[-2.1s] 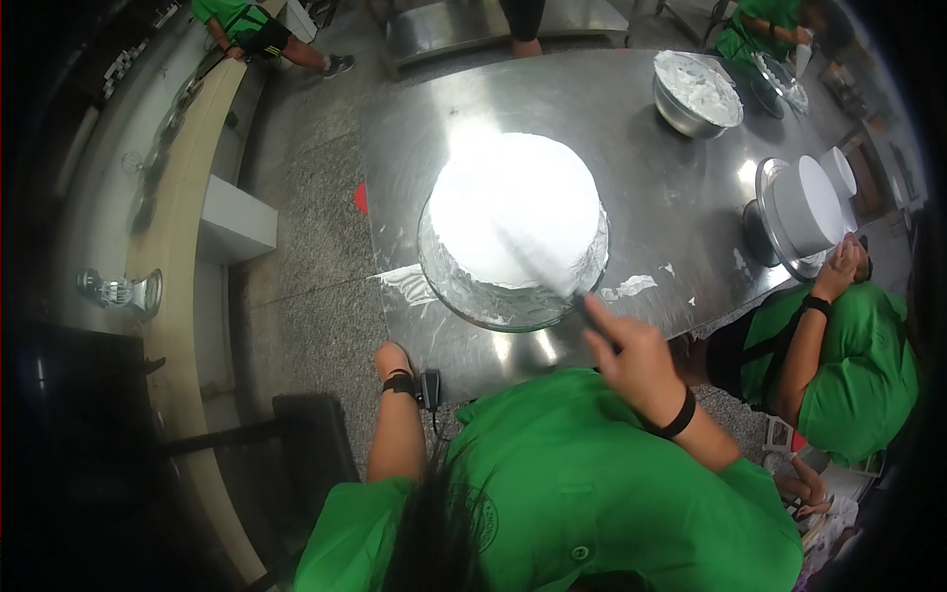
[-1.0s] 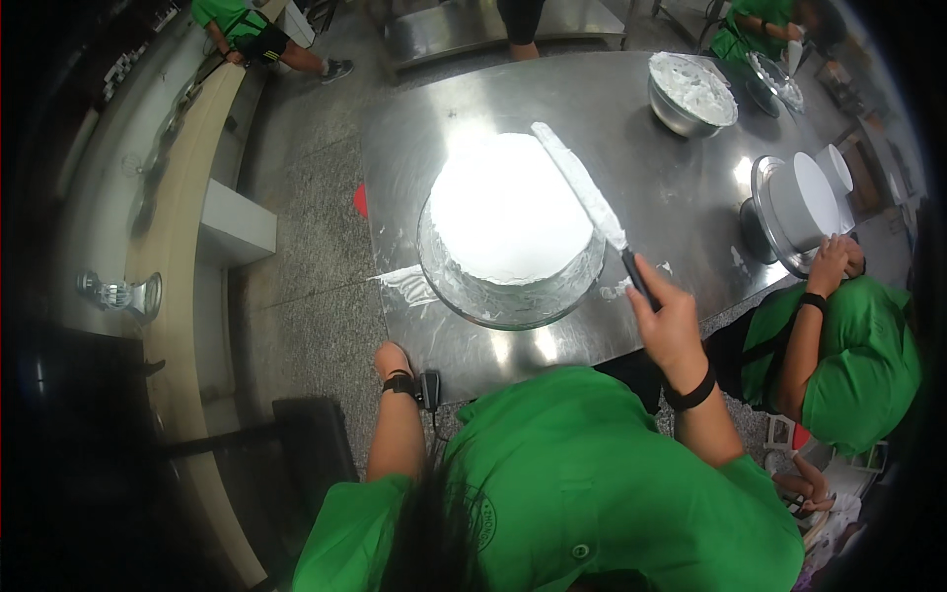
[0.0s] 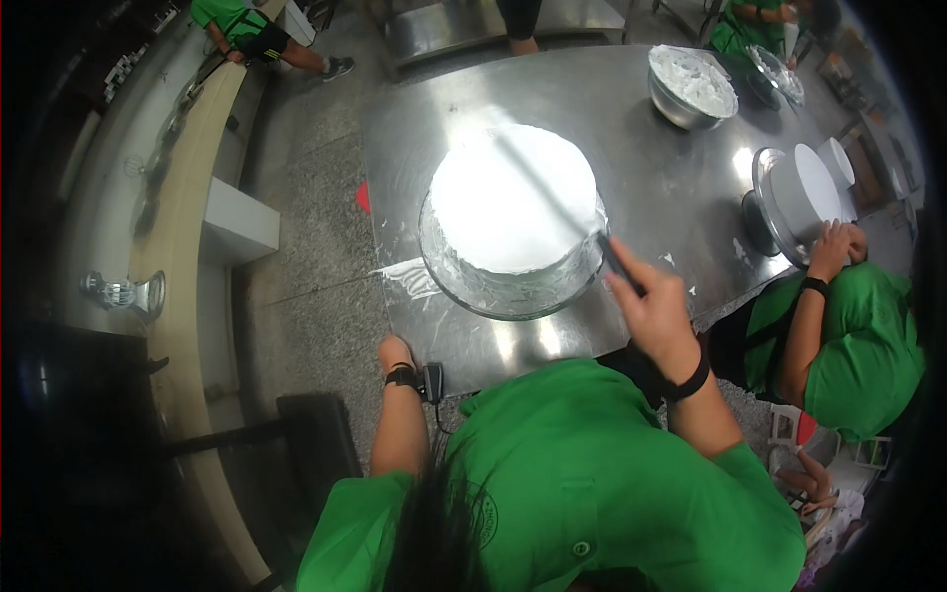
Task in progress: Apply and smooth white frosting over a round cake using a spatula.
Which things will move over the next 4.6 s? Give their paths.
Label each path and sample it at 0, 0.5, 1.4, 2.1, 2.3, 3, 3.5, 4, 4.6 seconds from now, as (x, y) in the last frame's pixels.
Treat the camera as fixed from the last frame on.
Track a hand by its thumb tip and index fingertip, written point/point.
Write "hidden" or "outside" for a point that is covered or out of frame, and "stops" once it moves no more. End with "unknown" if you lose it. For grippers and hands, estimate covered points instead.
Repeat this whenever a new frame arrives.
long icing spatula with black handle: (574, 215) (524, 234) (531, 250) (509, 317) (613, 257) (621, 292) (625, 285) stops
right hand: (606, 289)/(605, 250) (583, 311)/(580, 272) (584, 309)/(583, 269) (597, 375)/(587, 337) (661, 335)/(660, 295) (692, 363)/(689, 323) (690, 359)/(689, 320) stops

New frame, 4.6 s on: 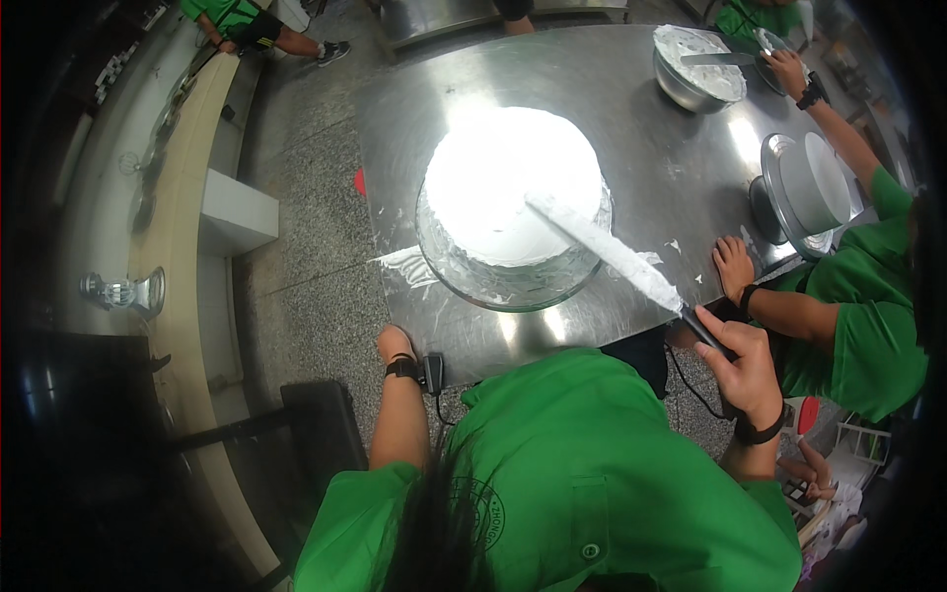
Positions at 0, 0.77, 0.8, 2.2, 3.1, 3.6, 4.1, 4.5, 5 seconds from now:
long icing spatula with black handle: (635, 269) (628, 270) (629, 272) (647, 251) (628, 267) (638, 213) (613, 209) (633, 214) (643, 230)
left hand: (386, 328)/(395, 334) (386, 328)/(396, 334) (386, 329)/(396, 334) (388, 327)/(398, 329) (386, 327)/(395, 330) (399, 344)/(395, 351) (402, 335)/(396, 347) stops
right hand: (700, 351)/(700, 309) (703, 340)/(679, 346) (702, 339)/(678, 346) (704, 317)/(688, 298) (697, 320)/(677, 300) (693, 265)/(672, 251) (662, 248)/(643, 236) (684, 265)/(663, 253) (705, 272)/(684, 258)

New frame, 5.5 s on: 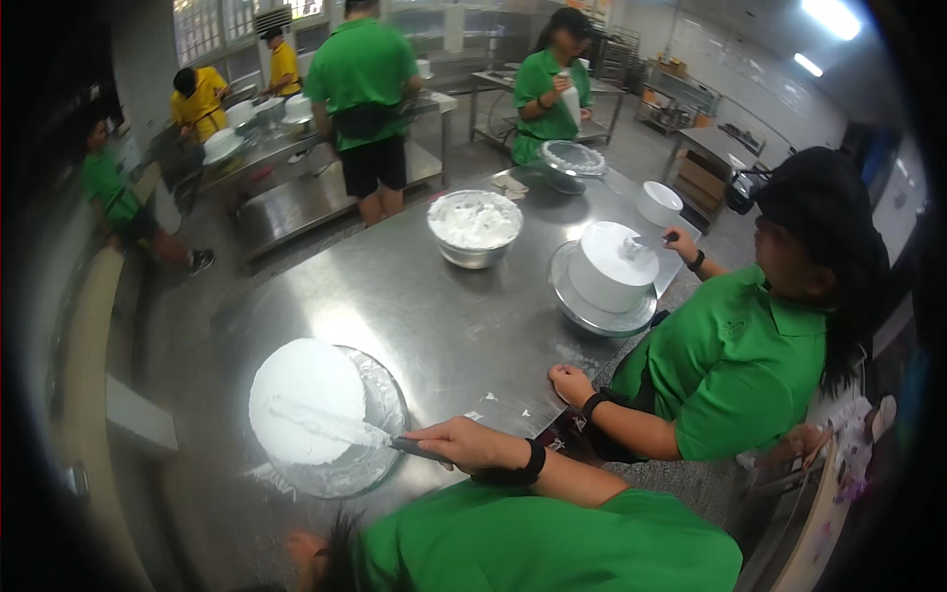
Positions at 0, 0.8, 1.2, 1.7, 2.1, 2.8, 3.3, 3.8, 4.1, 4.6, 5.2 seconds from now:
long icing spatula with black handle: (358, 432) (390, 390) (366, 372) (350, 365) (350, 408) (352, 412) (351, 414) (353, 415) (354, 399) (347, 414) (352, 419)
left hand: (299, 533)/(293, 539) (277, 493)/(272, 504) (277, 499)/(273, 511) (282, 514)/(281, 526) (287, 528)/(288, 540) (287, 534)/(286, 548) (288, 533)/(287, 547) (300, 536)/(295, 545) (298, 533)/(297, 546) stops
right hand: (421, 445)/(403, 437) (425, 436)/(412, 416) (432, 438)/(420, 400) (439, 431)/(426, 400) (422, 454)/(403, 424) (416, 461)/(406, 447) (417, 461)/(406, 449) (421, 459)/(417, 461) (426, 463)/(411, 436) (425, 450)/(416, 424) (420, 469)/(415, 458)

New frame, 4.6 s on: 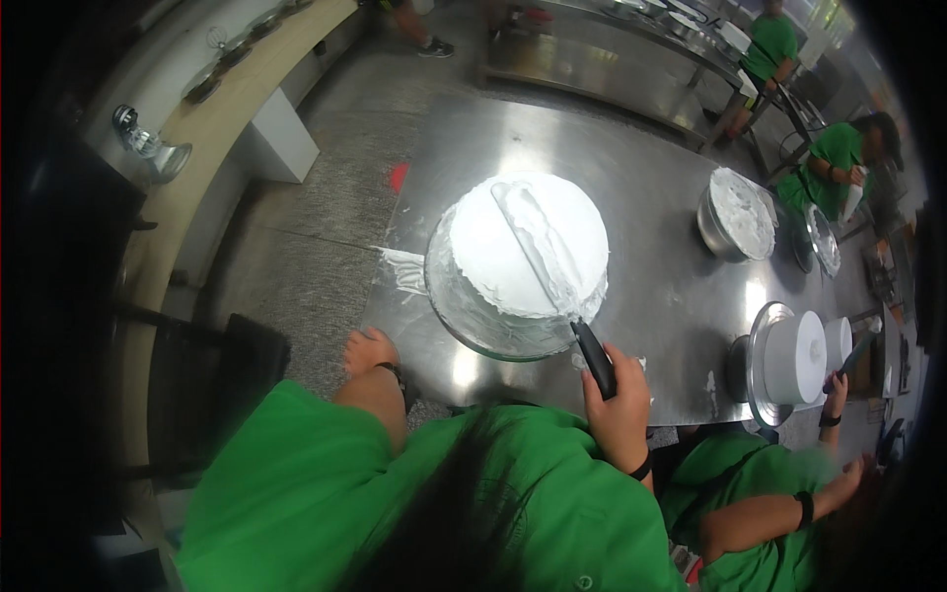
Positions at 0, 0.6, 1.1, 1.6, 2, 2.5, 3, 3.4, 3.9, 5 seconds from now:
long icing spatula with black handle: (553, 284) (552, 291) (572, 275) (557, 284) (556, 283) (571, 271) (568, 272) (579, 272) (564, 268) (549, 273)
right hand: (592, 374)/(608, 347) (571, 386)/(570, 370) (600, 371)/(619, 342) (611, 353)/(591, 348) (582, 378)/(583, 353) (603, 364)/(618, 335) (598, 360)/(589, 357) (597, 366)/(597, 353) (598, 361)/(617, 334) (589, 365)/(597, 337)

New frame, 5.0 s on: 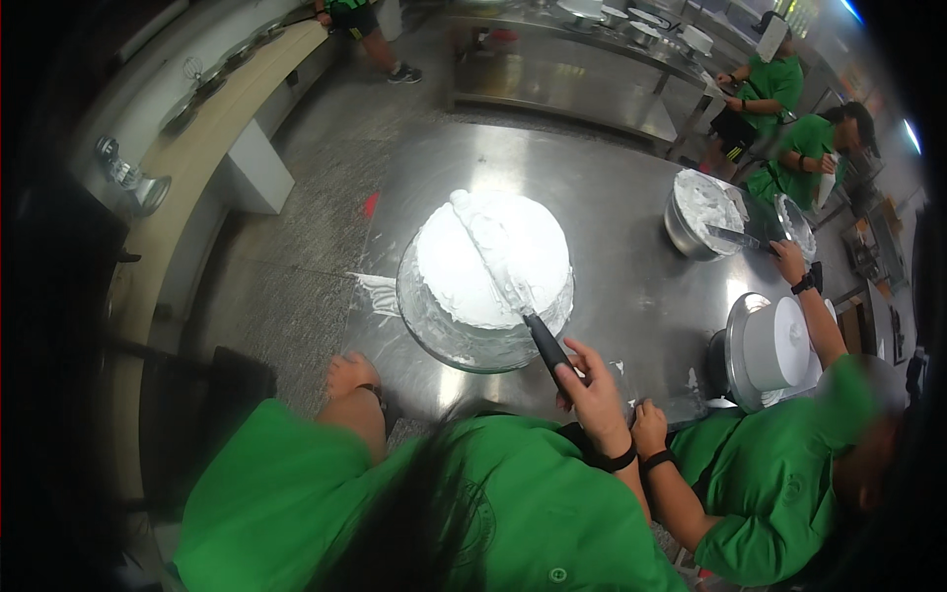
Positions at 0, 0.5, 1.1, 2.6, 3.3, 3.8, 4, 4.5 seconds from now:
long icing spatula with black handle: (509, 286) (530, 277) (527, 285) (544, 281) (569, 277) (564, 281) (549, 281) (544, 279)
right hand: (556, 371)/(562, 344) (549, 384)/(554, 365) (558, 371)/(576, 349) (564, 376)/(569, 355) (584, 369)/(593, 348) (583, 367)/(595, 343) (574, 371)/(586, 343) (564, 366)/(583, 343)

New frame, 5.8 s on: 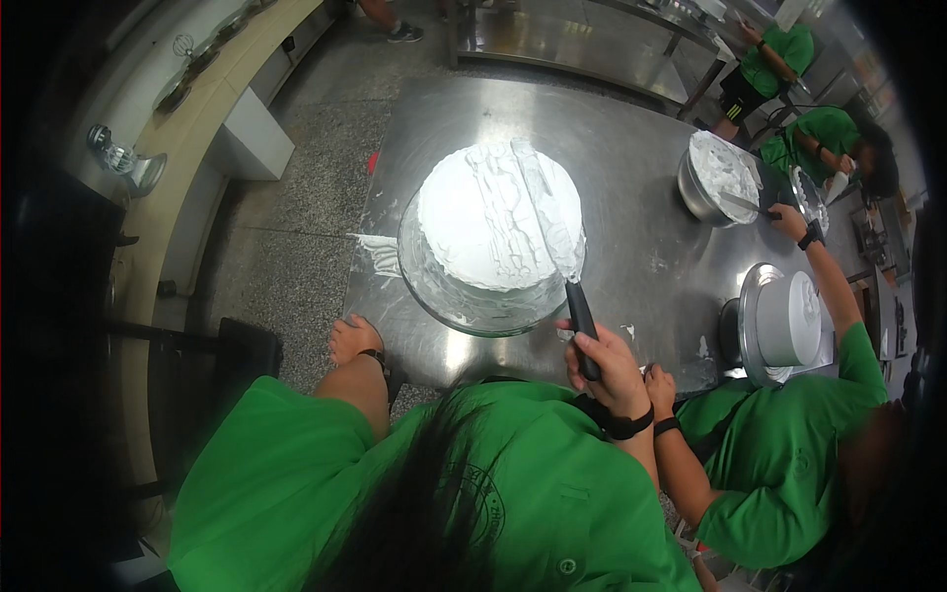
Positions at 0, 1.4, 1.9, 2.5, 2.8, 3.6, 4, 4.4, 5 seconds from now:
long icing spatula with black handle: (559, 246) (608, 218) (568, 245) (587, 243) (618, 218) (587, 240) (582, 234) (568, 236) (555, 252)
right hand: (583, 335)/(568, 322) (605, 328)/(618, 302) (604, 321)/(598, 309) (616, 322)/(600, 314) (631, 324)/(612, 313) (615, 318)/(598, 321) (612, 319)/(595, 317) (603, 325)/(584, 314) (599, 331)/(578, 318)

